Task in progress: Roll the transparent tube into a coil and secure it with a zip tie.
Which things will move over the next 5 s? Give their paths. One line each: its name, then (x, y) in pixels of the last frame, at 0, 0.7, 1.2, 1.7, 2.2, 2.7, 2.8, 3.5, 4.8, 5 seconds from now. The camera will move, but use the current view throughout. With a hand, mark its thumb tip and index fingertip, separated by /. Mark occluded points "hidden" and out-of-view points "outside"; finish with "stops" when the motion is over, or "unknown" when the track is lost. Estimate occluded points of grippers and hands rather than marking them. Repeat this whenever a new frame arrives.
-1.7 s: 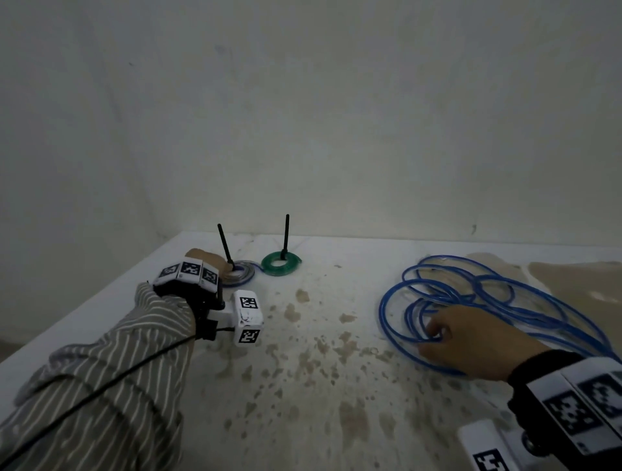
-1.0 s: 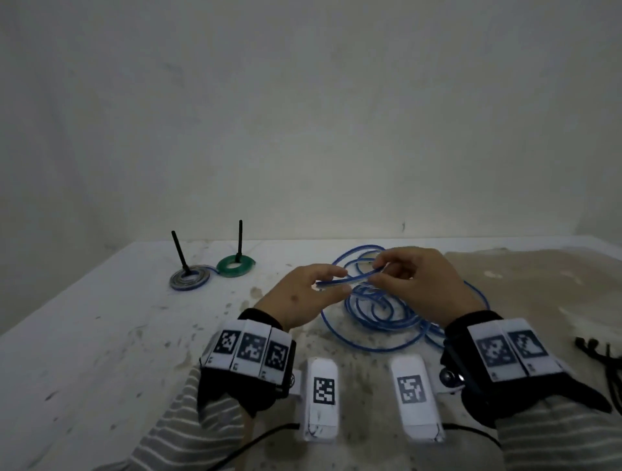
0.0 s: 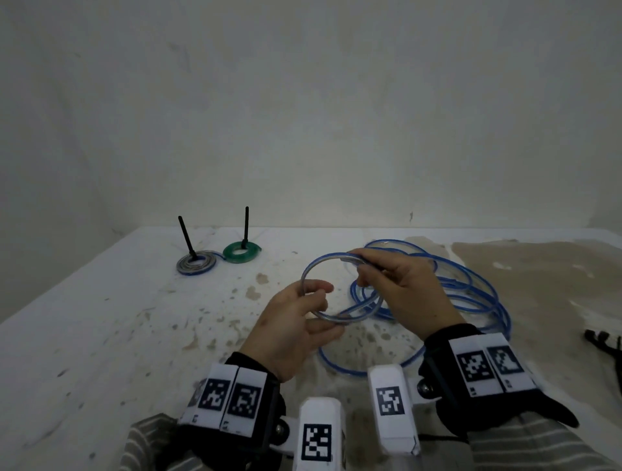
transparent blue-tinted tube: (342, 291) (337, 332) (327, 310) (329, 322) (343, 329) (340, 307) (337, 300) (344, 312) (353, 325) (345, 313)
left hand: (328, 292)/(333, 289) (330, 303)/(328, 281) (288, 292)/(302, 300) (308, 297)/(309, 305) (334, 301)/(332, 317) (312, 278)/(317, 301) (311, 275)/(320, 296) (335, 313)/(337, 279) (338, 320)/(346, 311) (330, 303)/(335, 302)
right hand: (358, 266)/(349, 254) (329, 294)/(319, 290) (358, 273)/(350, 273) (336, 292)/(330, 295) (348, 280)/(344, 285) (360, 273)/(355, 284) (355, 274)/(350, 287) (348, 283)/(343, 282) (369, 277)/(372, 276) (363, 269)/(365, 277)

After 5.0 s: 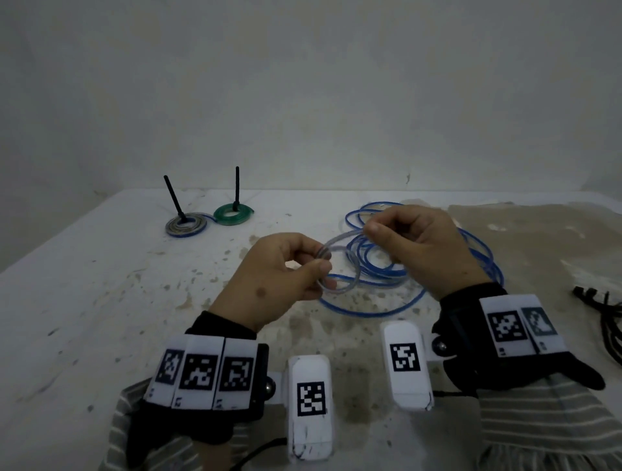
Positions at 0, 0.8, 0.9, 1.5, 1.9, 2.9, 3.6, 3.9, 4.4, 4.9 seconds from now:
transparent blue-tinted tube: (342, 269) (347, 264) (348, 265) (340, 228) (336, 218) (353, 215) (342, 243) (350, 216) (349, 243) (339, 200)
left hand: (327, 260)/(332, 258) (334, 251)/(340, 263) (337, 255)/(340, 267) (331, 224)/(332, 229) (327, 218)/(330, 221) (347, 226)/(349, 226) (340, 209)/(337, 190) (342, 210)/(341, 192) (348, 231)/(345, 203) (329, 194)/(324, 179)
right hand: (362, 224)/(364, 232) (351, 228)/(341, 253) (351, 231)/(341, 255) (350, 211)/(342, 225) (354, 200)/(341, 214) (360, 190)/(349, 191) (341, 203)/(340, 192) (358, 192)/(347, 196) (340, 209)/(342, 199) (356, 192)/(345, 206)

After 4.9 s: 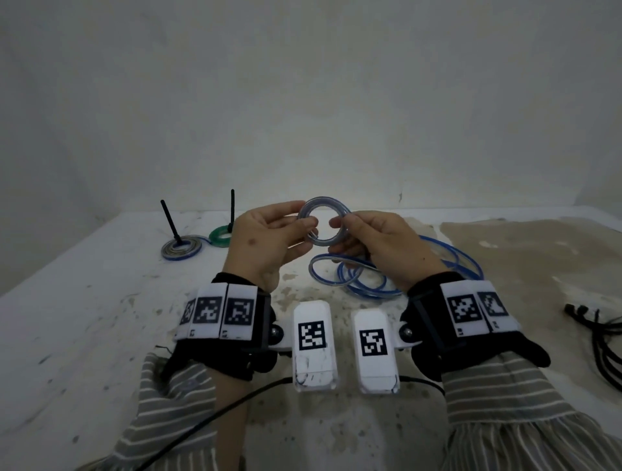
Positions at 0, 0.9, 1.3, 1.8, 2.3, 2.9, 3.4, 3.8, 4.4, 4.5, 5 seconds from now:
transparent blue-tinted tube: (325, 224) (329, 251) (336, 276) (334, 249) (329, 278) (331, 245) (326, 278) (318, 244) (327, 242) (325, 243) (335, 250)
left hand: (315, 219)/(309, 204) (319, 252)/(319, 250) (330, 273)/(334, 256) (327, 257)/(326, 254) (321, 269)/(323, 264) (314, 245)/(315, 244) (322, 270)/(325, 251) (307, 251)/(307, 243) (318, 255)/(315, 250) (316, 255)/(312, 251) (337, 266)/(340, 264)
right hand: (341, 217)/(330, 230) (348, 239)/(333, 248) (341, 249)/(331, 258) (350, 242)/(337, 235) (333, 257)/(323, 247) (352, 239)/(344, 226) (334, 263)/(323, 252) (346, 250)/(334, 243) (358, 239)/(346, 233) (366, 235)/(355, 228) (355, 238)/(345, 235)

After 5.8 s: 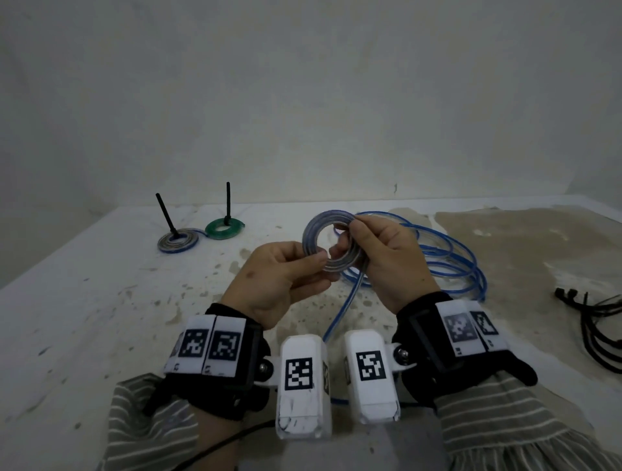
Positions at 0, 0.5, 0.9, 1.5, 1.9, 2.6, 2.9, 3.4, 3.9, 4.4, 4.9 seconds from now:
transparent blue-tinted tube: (333, 242) (327, 254) (334, 249) (330, 267) (334, 269) (334, 250) (326, 273) (333, 251) (309, 264) (279, 250) (316, 259)
left hand: (325, 253)/(330, 254) (315, 254)/(315, 248) (329, 263)/(325, 256) (322, 259)/(320, 263) (328, 269)/(330, 263) (326, 256)/(325, 256) (316, 261)/(321, 249) (318, 253)/(319, 251) (298, 253)/(305, 248) (266, 238)/(273, 239) (303, 248)/(311, 246)
right hand: (350, 222)/(333, 230) (337, 231)/(324, 230) (347, 228)/(336, 244) (331, 239)/(321, 244) (337, 241)/(338, 267) (348, 230)/(332, 226) (333, 247)/(314, 243) (348, 228)/(332, 232) (341, 242)/(328, 241) (338, 260)/(331, 244) (338, 243)/(335, 241)

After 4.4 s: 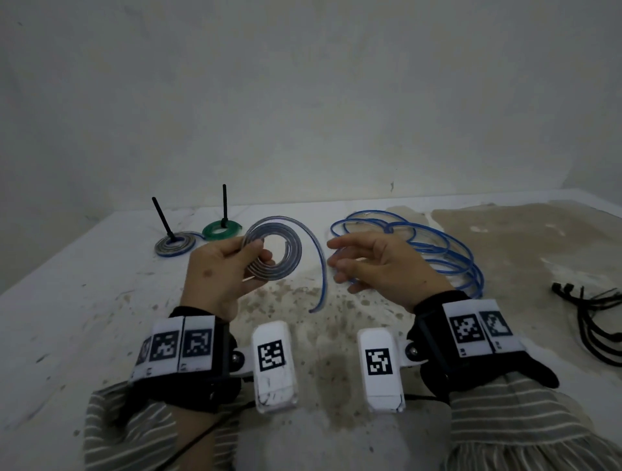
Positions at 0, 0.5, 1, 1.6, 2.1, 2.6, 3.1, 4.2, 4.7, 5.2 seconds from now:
transparent blue-tinted tube: (275, 252) (312, 259) (331, 274) (326, 244) (333, 285) (339, 275) (338, 264) (342, 284) (340, 291) (300, 280)
black zip tie: hidden hidden hidden hidden hidden hidden hidden (588, 313) (570, 263) (335, 261)
left hand: (262, 239)/(269, 241) (299, 249)/(307, 247) (322, 271)/(324, 274) (321, 254)/(322, 250) (326, 277)/(330, 266) (330, 263)/(331, 265) (326, 259)/(331, 258) (326, 246)/(350, 247) (321, 251)/(347, 255) (275, 247)/(297, 248)
right hand: (334, 260)/(326, 244) (334, 243)/(330, 241) (343, 240)/(332, 243) (347, 224)/(332, 242) (328, 244)/(326, 272) (342, 232)/(334, 261) (347, 224)/(344, 258) (589, 325)/outside (567, 267)/(573, 273) (361, 276)/(359, 290)

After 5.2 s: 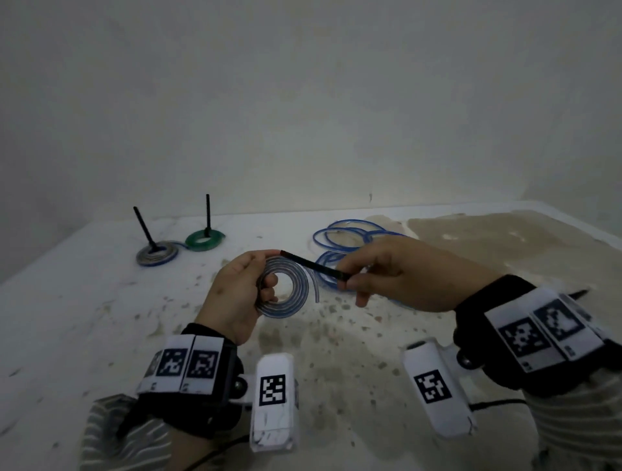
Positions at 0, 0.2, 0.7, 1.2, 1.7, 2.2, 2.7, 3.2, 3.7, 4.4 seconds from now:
transparent blue-tinted tube: (284, 286) (270, 280) (290, 293) (284, 287) (286, 294) (292, 297) (292, 301) (295, 305) (294, 303) (298, 311)
black zip tie: (317, 267) (307, 283) (294, 273) (290, 269) (299, 279) (305, 277) (303, 287) (303, 297) (314, 266) (300, 263)
left hand: (260, 255)/(282, 256) (244, 252)/(263, 250) (275, 262)/(285, 274) (264, 239)/(288, 258) (283, 248)/(279, 268) (291, 253)/(286, 272) (298, 260)/(286, 282) (311, 275)/(311, 273) (302, 268)/(306, 269) (293, 265)/(305, 275)
right hand: (341, 280)/(339, 293) (333, 293)/(327, 305) (305, 282)/(296, 275) (305, 275)/(293, 247) (304, 264)/(295, 248) (310, 260)/(307, 248) (306, 271)/(302, 260) (313, 266)/(313, 272) (333, 231)/(332, 237) (301, 280)/(296, 295)

